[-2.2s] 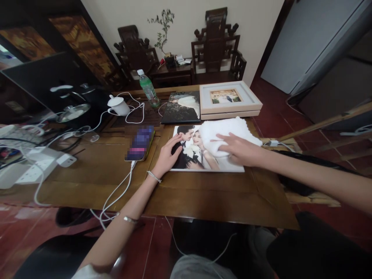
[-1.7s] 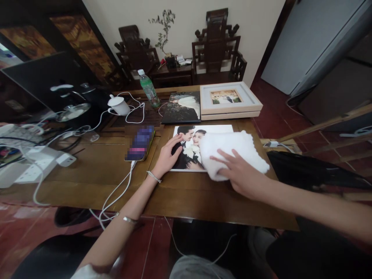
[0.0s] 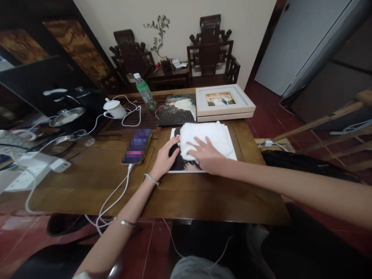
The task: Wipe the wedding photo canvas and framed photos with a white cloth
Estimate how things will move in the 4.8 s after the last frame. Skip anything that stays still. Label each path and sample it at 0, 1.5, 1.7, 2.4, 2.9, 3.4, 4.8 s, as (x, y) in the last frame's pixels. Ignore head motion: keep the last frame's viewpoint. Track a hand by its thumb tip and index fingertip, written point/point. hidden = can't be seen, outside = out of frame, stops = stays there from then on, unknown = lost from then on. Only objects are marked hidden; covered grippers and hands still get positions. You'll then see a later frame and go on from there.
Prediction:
white cloth: (206, 140) (214, 133) (204, 128) (225, 126) (234, 162) (214, 127) (207, 150)
right hand: (202, 159)/(189, 155) (215, 149)/(203, 149) (194, 141)/(188, 138) (227, 131)/(215, 131) (241, 187)/(220, 187) (213, 142)/(199, 140) (216, 166)/(201, 173)

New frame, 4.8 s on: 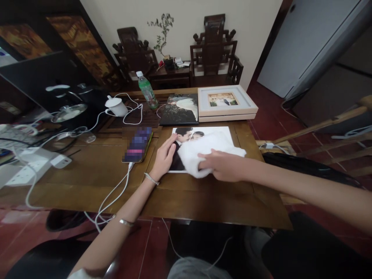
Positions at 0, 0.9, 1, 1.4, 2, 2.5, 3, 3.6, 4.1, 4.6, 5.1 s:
white cloth: (208, 151) (202, 127) (216, 127) (234, 148) (213, 134) (216, 152) (223, 138) (225, 136) (221, 152) (226, 136) (195, 149)
left hand: (176, 145)/(180, 136) (181, 149)/(185, 141) (181, 149)/(185, 141) (180, 149)/(184, 141) (181, 149)/(184, 141) (180, 148)/(184, 141) (181, 149)/(185, 141) (181, 148)/(184, 142) (181, 149)/(185, 142) (180, 148)/(185, 142) (173, 146)/(178, 135)
right hand: (216, 168)/(201, 174) (201, 139)/(194, 140) (216, 134)/(206, 135) (236, 170)/(219, 167) (213, 151)/(197, 149) (233, 169)/(216, 178) (226, 158)/(209, 157) (241, 152)/(227, 158) (225, 176)/(207, 174) (241, 153)/(225, 155) (198, 166)/(183, 169)

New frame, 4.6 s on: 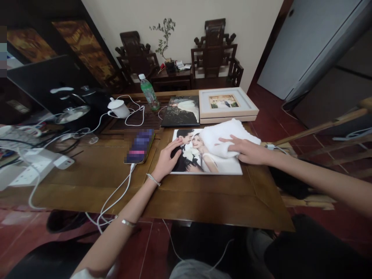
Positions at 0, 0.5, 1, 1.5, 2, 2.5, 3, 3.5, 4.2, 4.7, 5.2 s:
white cloth: (227, 137) (196, 150) (208, 148) (198, 132) (206, 128) (238, 154) (229, 142) (233, 152) (224, 154) (226, 141) (227, 151)
left hand: (182, 150)/(186, 143) (175, 147)/(179, 136) (180, 147)/(183, 139) (181, 149)/(184, 144) stops
right hand: (242, 154)/(227, 157) (200, 167)/(184, 170) (225, 160)/(216, 170) (193, 145)/(181, 142) (204, 139)/(196, 139) (241, 175)/(222, 171) (235, 159)/(218, 158) (239, 176)/(221, 174) (228, 178)/(211, 176) (234, 161)/(221, 162) (235, 173)/(220, 174)

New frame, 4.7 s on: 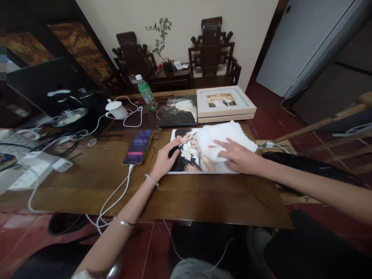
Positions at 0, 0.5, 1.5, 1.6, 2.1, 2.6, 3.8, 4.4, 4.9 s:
white cloth: (224, 140) (225, 150) (229, 139) (229, 140) (230, 151) (227, 143) (227, 153) (222, 159) (227, 137)
right hand: (232, 160)/(219, 160) (233, 172)/(219, 173) (235, 159)/(223, 161) (235, 159)/(222, 160) (240, 174)/(225, 175) (227, 166)/(213, 162) (236, 175)/(221, 176) (228, 186)/(211, 185) (234, 156)/(221, 157)

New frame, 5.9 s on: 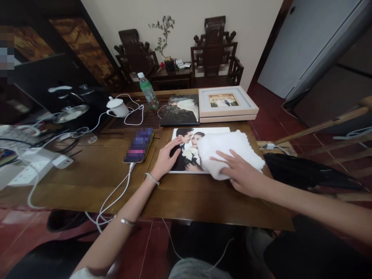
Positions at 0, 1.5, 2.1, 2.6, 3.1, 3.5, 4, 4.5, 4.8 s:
white cloth: (228, 153) (241, 140) (240, 138) (242, 141) (244, 147) (236, 147) (241, 141) (241, 137) (242, 152)
right hand: (235, 178)/(220, 177) (242, 159)/(230, 157) (244, 156)/(233, 157) (242, 162)/(230, 159) (245, 167)/(229, 163) (243, 166)/(227, 166) (242, 161)/(227, 157) (249, 152)/(232, 152) (243, 172)/(225, 168)

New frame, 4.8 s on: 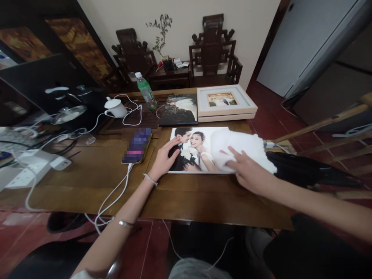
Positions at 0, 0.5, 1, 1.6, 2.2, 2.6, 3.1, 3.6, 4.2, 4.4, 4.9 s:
white cloth: (241, 151) (236, 136) (240, 159) (234, 130) (231, 148) (241, 140) (240, 137) (241, 155) (242, 148) (238, 158) (238, 139)
right hand: (242, 171)/(224, 167) (241, 152)/(226, 151) (245, 185)/(225, 182) (235, 146)/(220, 142) (240, 169)/(223, 168) (241, 161)/(227, 156) (247, 154)/(233, 153) (246, 179)/(228, 175) (243, 173)/(227, 168) (239, 184)/(221, 177) (242, 158)/(226, 156)

